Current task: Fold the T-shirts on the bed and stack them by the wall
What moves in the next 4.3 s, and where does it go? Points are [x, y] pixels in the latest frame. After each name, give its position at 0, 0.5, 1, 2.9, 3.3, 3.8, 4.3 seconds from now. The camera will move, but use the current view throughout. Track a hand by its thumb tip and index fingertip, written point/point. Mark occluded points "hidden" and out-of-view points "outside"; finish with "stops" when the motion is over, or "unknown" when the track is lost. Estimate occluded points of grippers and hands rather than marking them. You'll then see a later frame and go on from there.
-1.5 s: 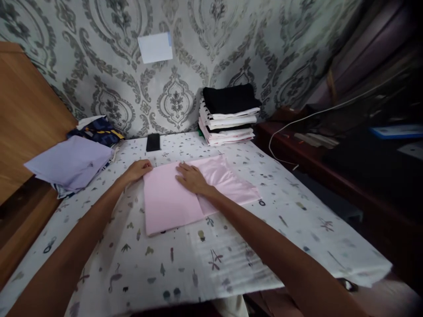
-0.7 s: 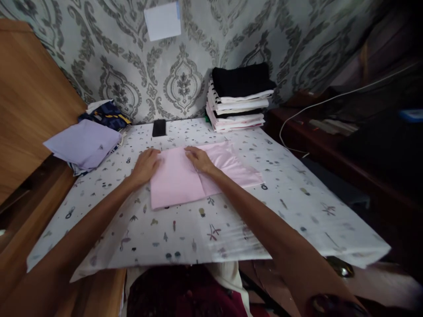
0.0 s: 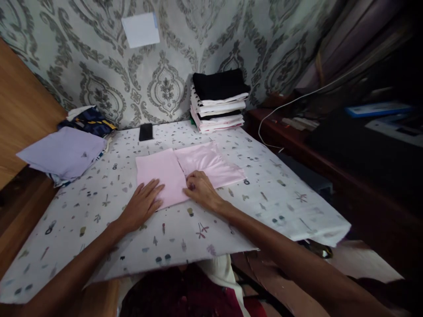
pink T-shirt: [183, 174] [185, 174] [184, 173] [216, 163] [208, 169] stops
left hand: [162, 200]/[165, 187] [157, 182]/[159, 171] [133, 168]/[132, 167] [222, 153]/[218, 143] [186, 144]/[185, 145] [189, 143]/[187, 145] [187, 154]/[186, 156]
right hand: [184, 189]/[189, 192] [174, 185]/[170, 174] [167, 180]/[165, 170] unknown

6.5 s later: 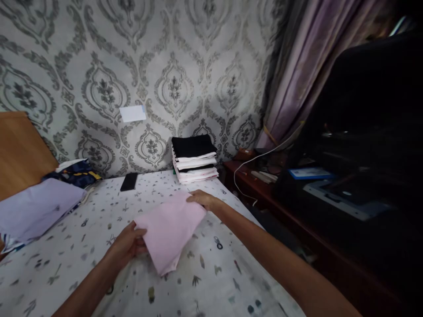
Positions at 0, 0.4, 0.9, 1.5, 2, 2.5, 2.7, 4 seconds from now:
pink T-shirt: [171, 227] [194, 156] [193, 145] [197, 144] [192, 145] stops
lavender Adidas T-shirt: [38, 208] [38, 208] [38, 208] [38, 208] [44, 194] [28, 214] [65, 251] [117, 260]
left hand: [149, 229]/[148, 219] [171, 154]/[169, 145] [178, 147]/[176, 140] [162, 182]/[162, 174] [54, 211]/[51, 214] [99, 220]/[98, 226] [130, 285]/[135, 282] [69, 206]/[74, 200]

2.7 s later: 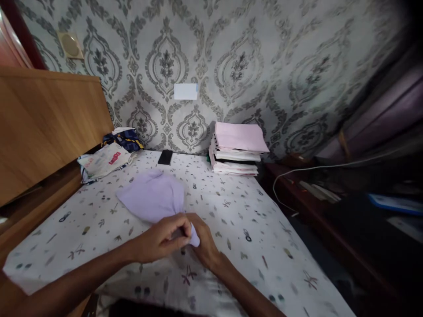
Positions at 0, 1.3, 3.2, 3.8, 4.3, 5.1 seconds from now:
lavender Adidas T-shirt: [155, 197] [175, 220] [174, 175] [173, 203] [181, 220] [278, 256]
left hand: [191, 238]/[194, 238] [131, 164]/[133, 161] [135, 160]/[133, 158] [110, 233]/[123, 232] [133, 224]/[142, 224] [265, 227]/[260, 223]

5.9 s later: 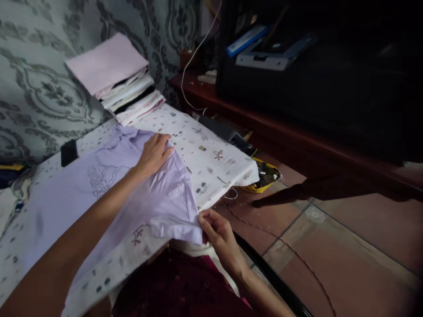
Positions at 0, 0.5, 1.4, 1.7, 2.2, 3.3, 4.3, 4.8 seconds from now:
lavender Adidas T-shirt: [106, 198] [95, 206] [94, 212] [98, 211] [112, 199] [108, 200] [104, 201] [103, 205]
left hand: [172, 150]/[173, 141] [160, 232]/[161, 227] [152, 245]/[153, 252] [124, 248]/[127, 250] [53, 260]/[53, 246] [19, 244]/[21, 242] [16, 273]/[17, 271] [8, 288]/[12, 284]
right hand: [199, 215]/[199, 226] [183, 232]/[183, 231] [188, 234]/[192, 239] [193, 226]/[200, 236] [119, 227]/[113, 215] outside outside outside

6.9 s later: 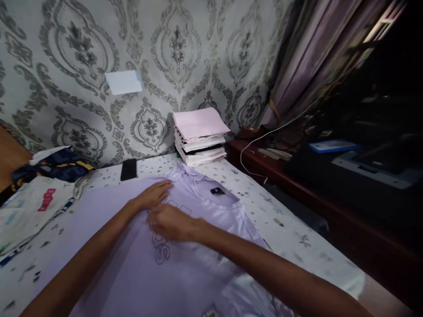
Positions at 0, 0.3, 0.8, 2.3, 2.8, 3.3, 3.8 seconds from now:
lavender Adidas T-shirt: [155, 247] [161, 231] [165, 229] [158, 237] [164, 230] [170, 231] [170, 236]
left hand: [168, 193]/[173, 186] [161, 174]/[161, 166] [187, 170]/[190, 169] [143, 179]/[143, 176] [176, 161]/[177, 163] [178, 178]/[179, 182] [184, 196]/[189, 195]

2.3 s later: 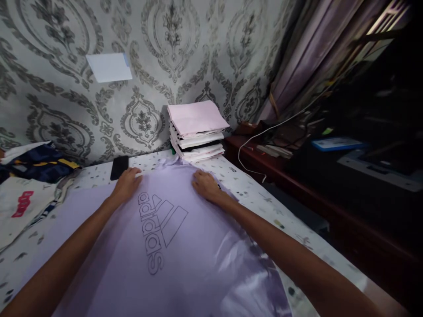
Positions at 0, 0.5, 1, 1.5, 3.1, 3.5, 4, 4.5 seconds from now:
lavender Adidas T-shirt: [152, 242] [159, 234] [165, 236] [166, 242] [148, 269] [150, 272] [150, 263] [148, 269]
left hand: [136, 177]/[137, 174] [172, 157]/[173, 159] [175, 177]/[176, 182] [180, 196]/[186, 195] [51, 240]/[61, 235] [48, 251]/[57, 246] [68, 218]/[70, 220] unknown
right hand: [193, 181]/[192, 179] [187, 178]/[184, 175] [202, 175]/[200, 176] [210, 172]/[206, 167] [210, 213]/[202, 218] [211, 180]/[208, 184] [213, 171]/[211, 173] [208, 173]/[207, 169]

